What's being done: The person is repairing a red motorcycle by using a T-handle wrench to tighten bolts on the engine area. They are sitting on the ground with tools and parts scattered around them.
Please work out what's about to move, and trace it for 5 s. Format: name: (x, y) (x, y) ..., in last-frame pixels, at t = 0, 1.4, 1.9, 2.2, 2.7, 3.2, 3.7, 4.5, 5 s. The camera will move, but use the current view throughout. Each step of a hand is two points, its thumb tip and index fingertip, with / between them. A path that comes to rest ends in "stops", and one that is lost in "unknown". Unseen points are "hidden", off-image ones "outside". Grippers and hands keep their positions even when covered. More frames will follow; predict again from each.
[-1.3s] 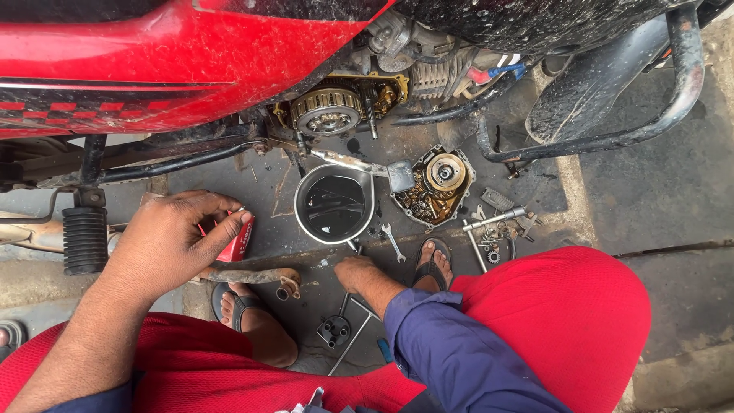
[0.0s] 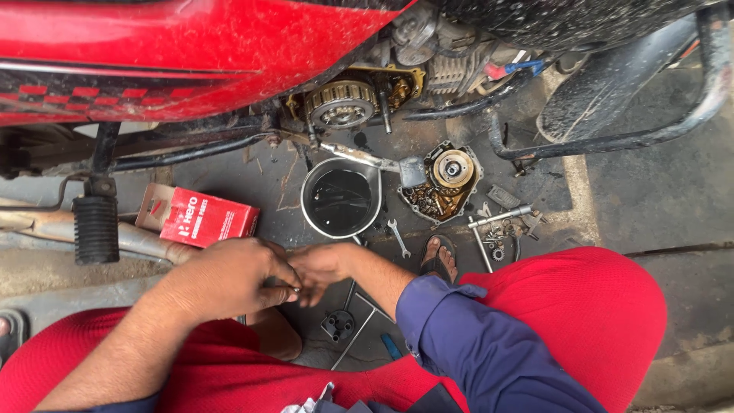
silver T-handle socket wrench: (354, 336) (354, 336) (354, 336) (354, 336) (354, 336) (354, 336) (336, 343) (377, 309) (337, 221)
left hand: (289, 302)/(297, 291) (268, 280)/(274, 235) (268, 292)/(273, 257) (284, 284)/(290, 247) (275, 288)/(279, 251) (270, 296)/(275, 251) (259, 311)/(261, 261) (323, 273)/(306, 271) (337, 185)/(353, 195)
right hand: (280, 265)/(286, 287) (388, 239)/(392, 233) (382, 246)/(385, 241) (378, 221)/(384, 220) (401, 207)/(403, 202) (344, 309)/(345, 303) (359, 317)/(355, 313) (382, 298)/(397, 294) (378, 304)/(369, 297)

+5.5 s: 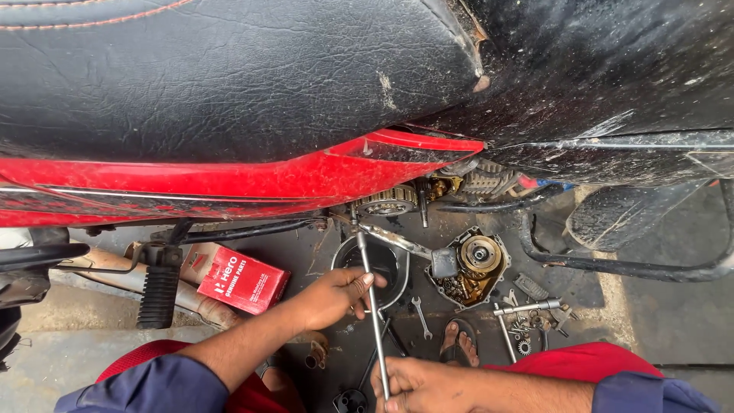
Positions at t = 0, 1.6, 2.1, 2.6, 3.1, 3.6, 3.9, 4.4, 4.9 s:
silver T-handle socket wrench: (375, 321) (372, 322) (378, 365) (383, 332) (382, 305) (373, 294) (376, 291) (384, 298) (377, 309)
left hand: (371, 278)/(383, 287) (401, 401)/(374, 369) (365, 263)/(390, 253) (388, 294)/(364, 279) (396, 380)/(378, 361) (387, 376)/(381, 361) (380, 374)/(380, 317) (403, 381)/(389, 314) (393, 287)/(388, 310)
right hand: (386, 408)/(378, 396) (388, 354)/(371, 331) unknown

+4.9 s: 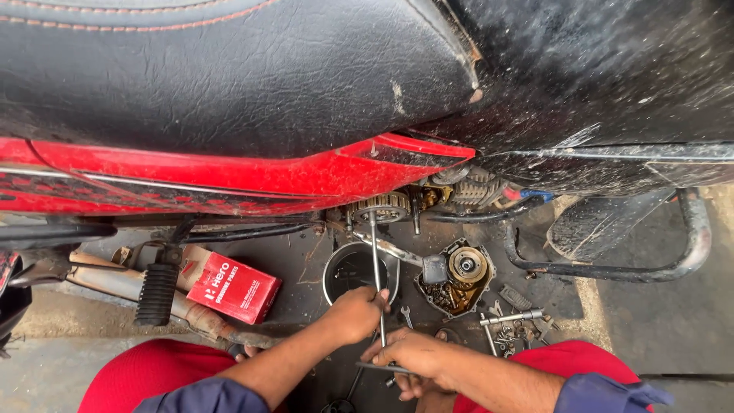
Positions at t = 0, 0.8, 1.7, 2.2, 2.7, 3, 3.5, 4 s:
silver T-handle socket wrench: (378, 293) (375, 294) (371, 292) (373, 295) (375, 296) (381, 295) (404, 292) (406, 288)
left hand: (386, 288)/(381, 311) (382, 272)/(386, 298) (375, 257)/(380, 282) (375, 242)/(386, 263) (380, 230)/(381, 234) (377, 224)/(379, 229) (410, 264)/(402, 270) (427, 372)/(391, 366)
right hand: (375, 359)/(364, 361) (371, 357)/(370, 370) (370, 341)/(367, 355) (370, 327)/(357, 329) (374, 319)/(366, 317) (372, 306)/(365, 316) (402, 305)/(392, 304) (407, 310)/(394, 307)

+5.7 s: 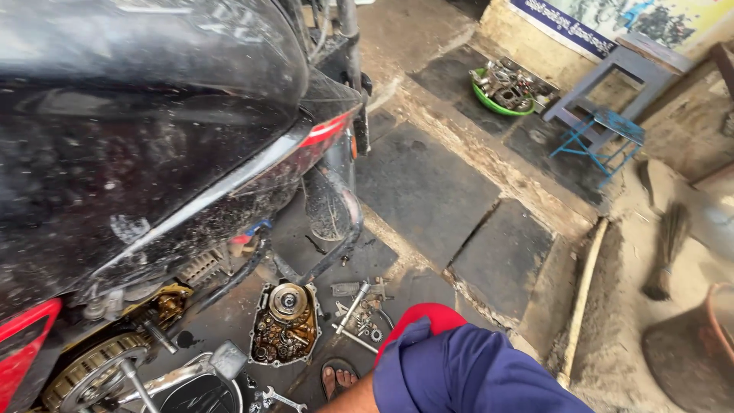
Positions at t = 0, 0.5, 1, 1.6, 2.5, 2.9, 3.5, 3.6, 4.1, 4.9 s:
silver T-handle socket wrench: hidden outside outside outside outside outside (215, 411) outside (217, 408) (215, 407)

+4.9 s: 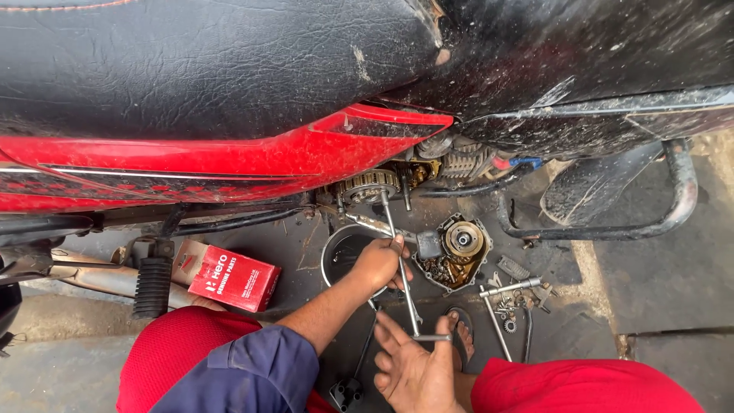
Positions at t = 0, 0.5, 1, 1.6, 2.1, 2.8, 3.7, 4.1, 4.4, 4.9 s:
left hand: (399, 234)/(407, 257) (398, 232)/(407, 253) (397, 229)/(406, 249) (394, 227)/(406, 246) (405, 251)/(416, 273) (392, 250)/(406, 271) (395, 246)/(409, 271) (398, 245)/(411, 269) (402, 243)/(411, 270) (405, 243)/(413, 269)
right hand: (426, 326)/(381, 325) (432, 328)/(381, 332) (410, 341)/(380, 333) (429, 326)/(380, 331) (423, 333)/(388, 347) (411, 337)/(393, 331) (417, 333)/(406, 325) (416, 335)/(409, 325) (416, 337)/(411, 324) (419, 337)/(415, 324)

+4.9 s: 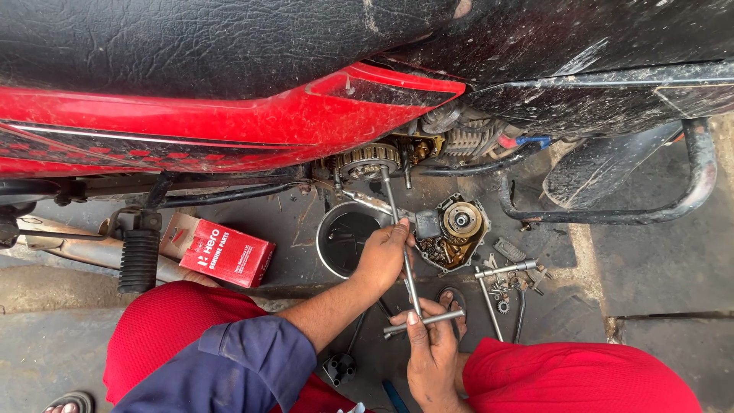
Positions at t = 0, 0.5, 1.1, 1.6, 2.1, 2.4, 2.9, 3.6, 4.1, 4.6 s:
silver T-handle socket wrench: (403, 249) (401, 249) (398, 247) (400, 247) (398, 247) (400, 247) (399, 248) (400, 247) (381, 235) (381, 250)
left hand: (403, 222)/(410, 248) (404, 227)/(411, 250) (405, 232)/(412, 255) (403, 228)/(412, 251) (400, 221)/(410, 244) (398, 222)/(410, 243) (398, 217)/(411, 241) (396, 215)/(410, 236) (375, 191)/(369, 182) (368, 191)/(369, 179)
right hand: (414, 316)/(410, 304) (420, 307)/(402, 299) (405, 315)/(384, 310) (418, 313)/(381, 315) (401, 334)/(386, 306) (392, 330)/(397, 310) (404, 323)/(403, 310) (411, 315)/(415, 289) unknown

